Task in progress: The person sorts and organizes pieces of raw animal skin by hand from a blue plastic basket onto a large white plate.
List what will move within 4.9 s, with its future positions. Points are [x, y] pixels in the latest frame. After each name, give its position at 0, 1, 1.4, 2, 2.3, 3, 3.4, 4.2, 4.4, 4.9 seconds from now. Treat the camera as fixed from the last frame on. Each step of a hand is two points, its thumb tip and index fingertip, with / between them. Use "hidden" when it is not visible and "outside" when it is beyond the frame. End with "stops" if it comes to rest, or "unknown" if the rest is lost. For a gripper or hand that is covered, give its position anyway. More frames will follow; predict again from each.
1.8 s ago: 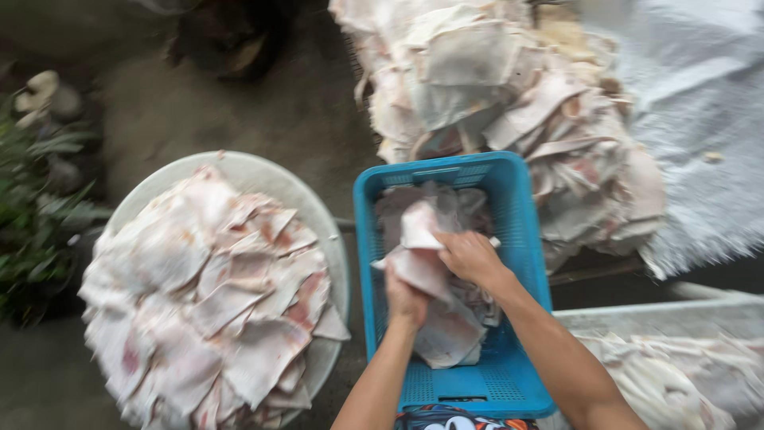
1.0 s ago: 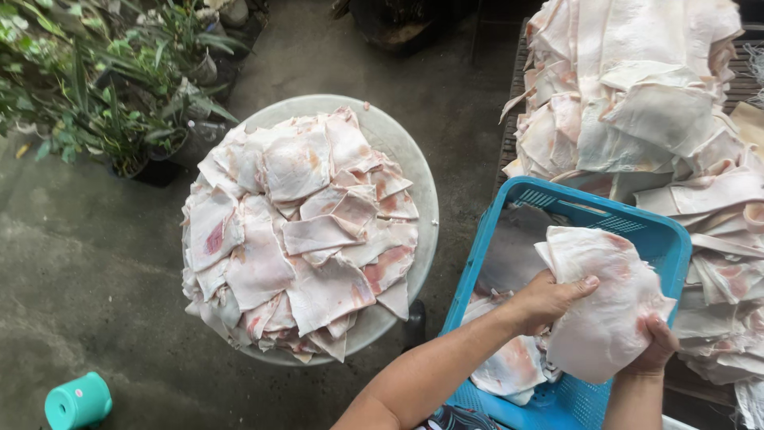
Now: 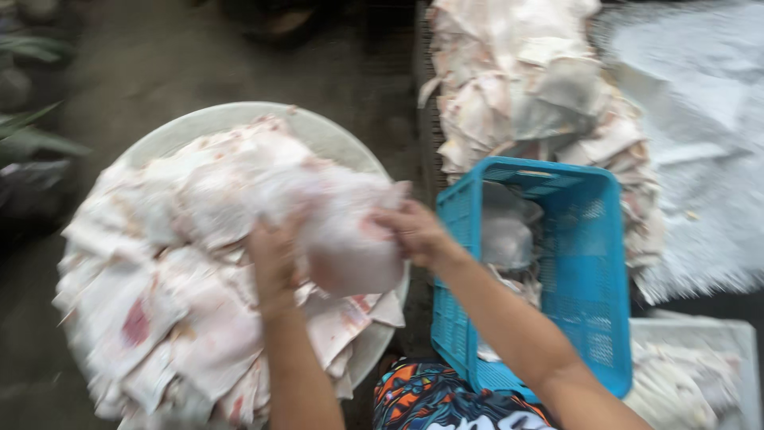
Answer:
pink-stained pig skin sheets: [340, 229] [251, 216] stops
pale pig skin sheets with pointed corner: hidden [462, 309] [463, 311] [491, 264] [479, 237] [513, 272] [567, 286] [583, 244] [563, 239] [308, 294]
left hand: [304, 204]/[297, 218] [479, 231]/[478, 219] [524, 298]/[528, 258] [582, 267]/[571, 264] [594, 240]/[589, 238] [567, 256]/[568, 252] [609, 293]/[596, 260] [564, 248]/[555, 216] [530, 241]/[521, 202] [273, 298]/[230, 265]
right hand: [374, 215]/[367, 214] [501, 302]/[518, 291] [502, 307]/[503, 297] [576, 267]/[561, 250] [516, 302]/[522, 289] [595, 312]/[580, 302] [634, 256]/[621, 263] [641, 278]/[617, 238] [666, 279]/[601, 225] [375, 315]/[351, 267]

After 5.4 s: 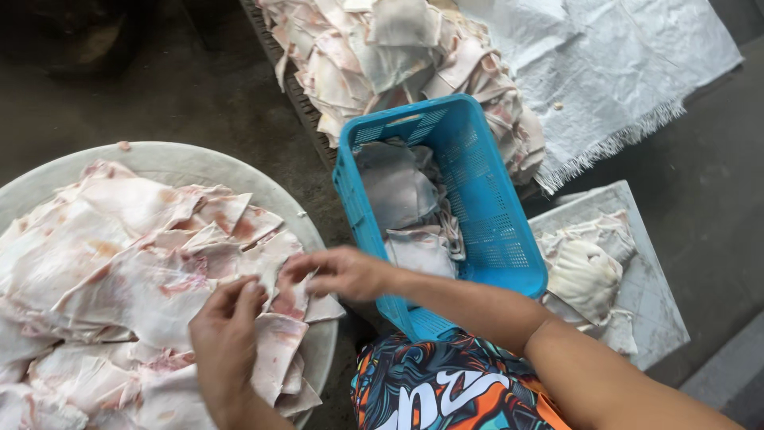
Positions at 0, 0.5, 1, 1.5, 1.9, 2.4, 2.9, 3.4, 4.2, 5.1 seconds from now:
pinkish pig skin sheets: [420, 256] [417, 258] [433, 230] [433, 250] [444, 231] [476, 203] [504, 196] [476, 202] outside hidden
squarish pale pig skin sheets: [394, 188] [394, 188] [394, 188] [394, 188] [394, 188] [394, 188] [394, 188] [394, 188] [394, 188] [380, 173]
left hand: [252, 289]/[256, 281] [401, 217]/[399, 215] [435, 273]/[437, 223] [452, 269]/[455, 264] [457, 257]/[469, 241] [508, 216]/[516, 203] [519, 203]/[529, 179] [465, 199]/[481, 168] outside [382, 180]/[377, 172]
right hand: [309, 287]/[289, 273] [426, 249]/[428, 218] [440, 275]/[438, 269] [423, 240]/[426, 215] [457, 251]/[458, 243] [526, 167]/[491, 179] [507, 185]/[476, 179] [505, 188]/[486, 179] [44, 411]/outside [393, 174]/[404, 176]

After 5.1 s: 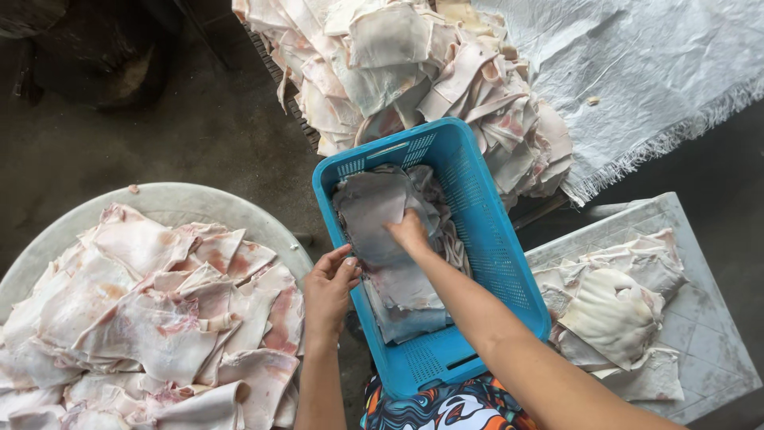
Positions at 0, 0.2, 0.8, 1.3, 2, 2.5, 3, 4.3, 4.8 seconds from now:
squarish pale pig skin sheets: [376, 215] [368, 208] [374, 221] [368, 232] [393, 230] [427, 225] [439, 197] outside [53, 390]
left hand: [351, 262]/[350, 249] [375, 239]/[362, 229] [389, 219]/[384, 215] [370, 218]/[369, 211] [397, 242]/[395, 242] [419, 224]/[412, 219] [409, 223]/[403, 213] outside [250, 300]/[250, 284]
right hand: [385, 222]/[399, 219] [373, 222]/[376, 215] [406, 194]/[407, 192] [398, 208]/[393, 201] [414, 242]/[417, 239] [444, 220]/[436, 215] [449, 216]/[438, 201] outside [380, 230]/[385, 223]

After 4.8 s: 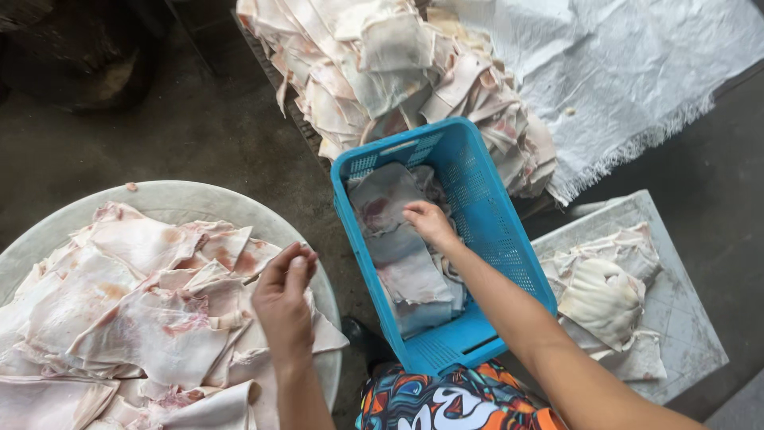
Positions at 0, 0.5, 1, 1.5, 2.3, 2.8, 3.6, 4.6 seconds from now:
rounded pig skin sheets with red spot: [412, 233] [413, 218] [429, 214] [406, 205] [409, 194] [376, 188] [136, 397] [137, 360]
pig skin sheet with reddish patch: hidden [399, 184] [399, 184] [399, 184] [399, 184] [399, 184] [399, 184] [396, 165]
left hand: [299, 260]/[298, 246] [424, 230]/[395, 218] [418, 210]/[426, 217] [424, 206]/[418, 204] [420, 198]/[418, 196] [358, 222]/[338, 195] [149, 393]/[126, 389] [398, 177]/[388, 168]
right hand: [398, 209]/[401, 204] [417, 242]/[411, 244] [437, 187]/[419, 188] [411, 182]/[429, 174] [439, 180]/[419, 179] [394, 186]/[379, 172] [181, 373]/[161, 338] [410, 161]/[411, 146]

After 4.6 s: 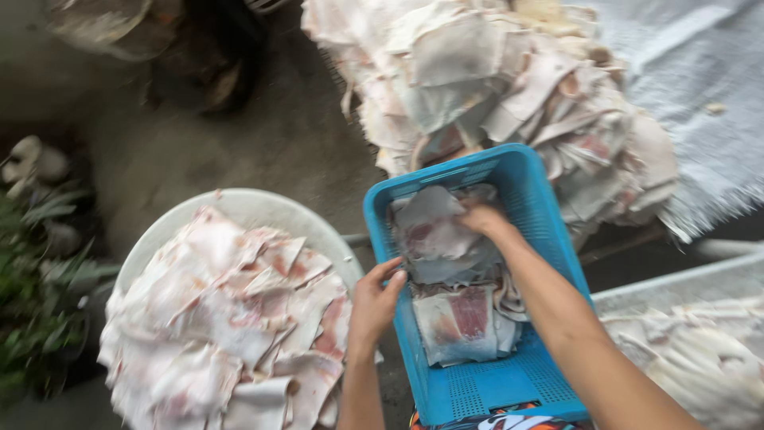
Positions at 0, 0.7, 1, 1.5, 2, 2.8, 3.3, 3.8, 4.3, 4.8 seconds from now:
pig skin sheet with reddish patch: [432, 223] [454, 253] [472, 260] [385, 281] outside [186, 352] stops
small rectangular pig skin piece: hidden hidden hidden hidden hidden [425, 202] [457, 274] [430, 254] [423, 265] [430, 251]
small folded pig skin scrap: hidden hidden hidden hidden hidden hidden hidden hidden [485, 181] [486, 207]
left hand: [403, 273]/[399, 257] [432, 275]/[414, 252] [431, 270]/[427, 257] [332, 309]/[333, 285] [157, 427]/[149, 423] [336, 274]/[334, 258] [427, 241]/[452, 256] [434, 242]/[435, 233] [422, 257]/[421, 247] [435, 246]/[434, 234]
right hand: [448, 219]/[455, 198] [467, 247]/[468, 225] [469, 254]/[465, 235] [383, 312]/[371, 275] outside/[117, 414] [407, 203]/[425, 197] [449, 279]/[439, 263] [465, 275]/[459, 268] [475, 186]/[496, 188] [499, 208]/[492, 203]

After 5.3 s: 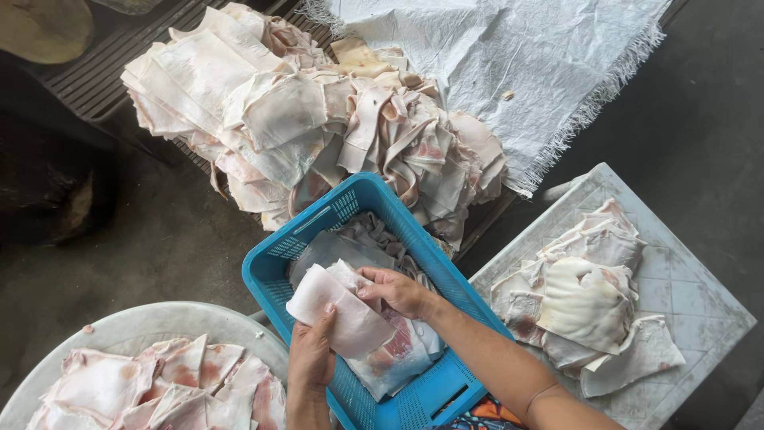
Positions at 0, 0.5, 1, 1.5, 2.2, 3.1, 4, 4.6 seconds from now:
small rectangular pig skin piece: [337, 311] [346, 311] [394, 230] [373, 186] [300, 331] [280, 350] [345, 296] [250, 372]
small folded pig skin scrap: [356, 282] [370, 261] [421, 208] hidden hidden hidden hidden hidden
thin greyish pig skin sheet: [334, 252] [334, 252] [334, 252] [334, 252] [322, 267] [304, 267] [368, 277] [210, 383]
left hand: [331, 306]/[332, 289] [337, 309]/[336, 290] [391, 225]/[389, 209] [367, 179]/[361, 166] [304, 334]/[292, 313] [275, 349]/[266, 328] [328, 312]/[309, 286] [259, 355]/[285, 329]
right hand: [360, 293]/[346, 285] [382, 273]/[367, 261] [421, 223]/[406, 208] [429, 161]/[444, 141] [330, 262]/[345, 239] [326, 267]/[305, 245] [364, 264]/[351, 262] [269, 359]/[259, 368]

